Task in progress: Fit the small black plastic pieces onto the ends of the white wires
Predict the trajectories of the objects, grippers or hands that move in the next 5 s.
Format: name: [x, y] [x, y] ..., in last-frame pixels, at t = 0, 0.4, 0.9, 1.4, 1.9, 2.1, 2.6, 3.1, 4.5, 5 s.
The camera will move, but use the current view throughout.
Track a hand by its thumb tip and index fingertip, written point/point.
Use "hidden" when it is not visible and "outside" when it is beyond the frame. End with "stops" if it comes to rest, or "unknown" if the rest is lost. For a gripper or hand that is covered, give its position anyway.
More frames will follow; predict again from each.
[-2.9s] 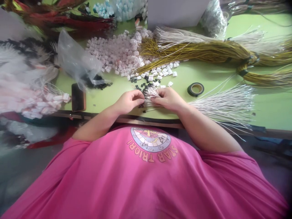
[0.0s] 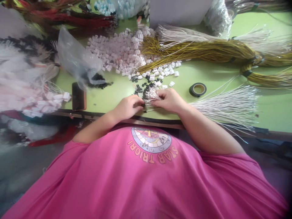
small black plastic piece: hidden [137, 88] [142, 96] [148, 99] [148, 99] [148, 99] [149, 102] hidden hidden hidden
small black plastic piece: hidden hidden hidden hidden hidden hidden hidden [137, 90] [148, 97] [148, 97]
left hand: [142, 106]/[143, 104] [137, 88]/[135, 89] [143, 97]/[140, 95] [151, 103]/[146, 98] [151, 102]/[145, 98] [151, 102]/[146, 99] [151, 106]/[147, 105] [136, 93]/[139, 92] [149, 101]/[146, 96] [150, 100]/[146, 97]
right hand: [152, 103]/[159, 104] [152, 100]/[157, 103] [153, 99]/[160, 101] [153, 101]/[157, 102] [151, 100]/[159, 103] [151, 100]/[156, 103] [148, 106]/[153, 107] [152, 101]/[158, 103] [154, 99]/[154, 100] [153, 99]/[153, 99]

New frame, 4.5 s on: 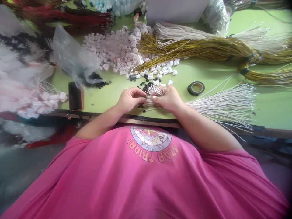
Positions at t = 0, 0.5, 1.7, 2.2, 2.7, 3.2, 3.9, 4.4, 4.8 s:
small black plastic piece: hidden hidden [132, 94] [137, 93] [146, 97] [147, 97] [147, 99] stops
left hand: [147, 100]/[144, 96] [148, 99]/[145, 96] [131, 95]/[131, 94] [134, 94]/[138, 94] [147, 98]/[145, 95] [149, 100]/[146, 96] [148, 102]/[146, 98] stops
right hand: [152, 99]/[152, 99] [151, 99]/[152, 98] [151, 99]/[153, 98] [150, 98]/[154, 101] [150, 98]/[158, 101] [149, 100]/[156, 103] stops

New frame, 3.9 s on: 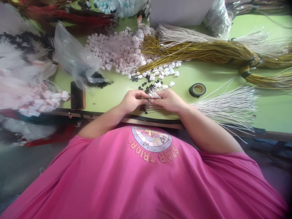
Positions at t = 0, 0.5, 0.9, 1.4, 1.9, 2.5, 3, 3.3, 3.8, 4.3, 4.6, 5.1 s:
small black plastic piece: hidden hidden hidden hidden hidden hidden [129, 97] [131, 98] [150, 105] [147, 100] stops
left hand: [149, 102]/[147, 99] [150, 104]/[148, 100] [150, 102]/[147, 100] [152, 103]/[150, 101] [150, 103]/[149, 101] [147, 106]/[148, 105] [128, 100]/[129, 98] [131, 98]/[130, 99] [152, 109]/[151, 105] [148, 102]/[146, 105] [149, 103]/[146, 101] [148, 103]/[146, 99]

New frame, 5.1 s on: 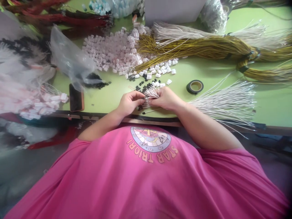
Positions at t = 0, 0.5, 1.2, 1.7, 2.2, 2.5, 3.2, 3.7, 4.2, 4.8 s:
small black plastic piece: hidden hidden hidden hidden [134, 98] [144, 98] [145, 99] hidden hidden hidden
small black plastic piece: hidden hidden hidden hidden hidden hidden hidden hidden [131, 100] [143, 98]
left hand: [146, 102]/[144, 98] [146, 102]/[144, 99] [147, 103]/[146, 102] [126, 98]/[127, 95] [134, 99]/[135, 98] [144, 100]/[143, 97] [145, 101]/[145, 99] [139, 102]/[141, 99] [132, 102]/[132, 100] [142, 100]/[143, 99]

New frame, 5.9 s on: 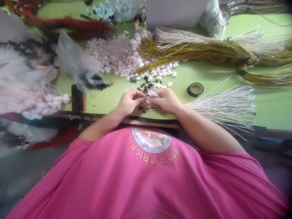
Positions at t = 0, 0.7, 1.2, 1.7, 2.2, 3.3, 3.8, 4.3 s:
small black plastic piece: hidden hidden [135, 95] [143, 99] [147, 98] [149, 101] hidden hidden
left hand: [147, 100]/[144, 97] [140, 103]/[141, 101] [134, 97]/[135, 96] [142, 101]/[140, 97] [148, 102]/[145, 98] [149, 103]/[148, 103] [133, 101]/[133, 99] [134, 101]/[135, 101]
right hand: [149, 100]/[148, 103] [151, 99]/[154, 102] stops

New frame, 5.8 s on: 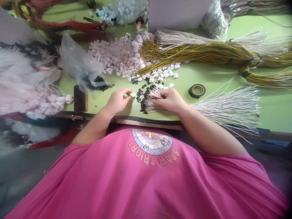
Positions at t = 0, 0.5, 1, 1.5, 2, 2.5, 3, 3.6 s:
small black plastic piece: hidden [138, 97] [148, 99] [149, 100] [150, 101] [150, 102] [151, 106] hidden
left hand: [132, 99]/[134, 95] [137, 99]/[138, 98] [149, 102]/[148, 98] [151, 103]/[149, 99] [152, 103]/[150, 100] [152, 104]/[150, 102] [151, 108]/[151, 107] [140, 89]/[140, 89]
right hand: [153, 101]/[154, 102] [153, 101]/[156, 104] [156, 102]/[158, 104] [154, 103]/[158, 103] [154, 103]/[160, 103] [153, 102]/[160, 104] [154, 107]/[159, 110] [154, 102]/[157, 105]

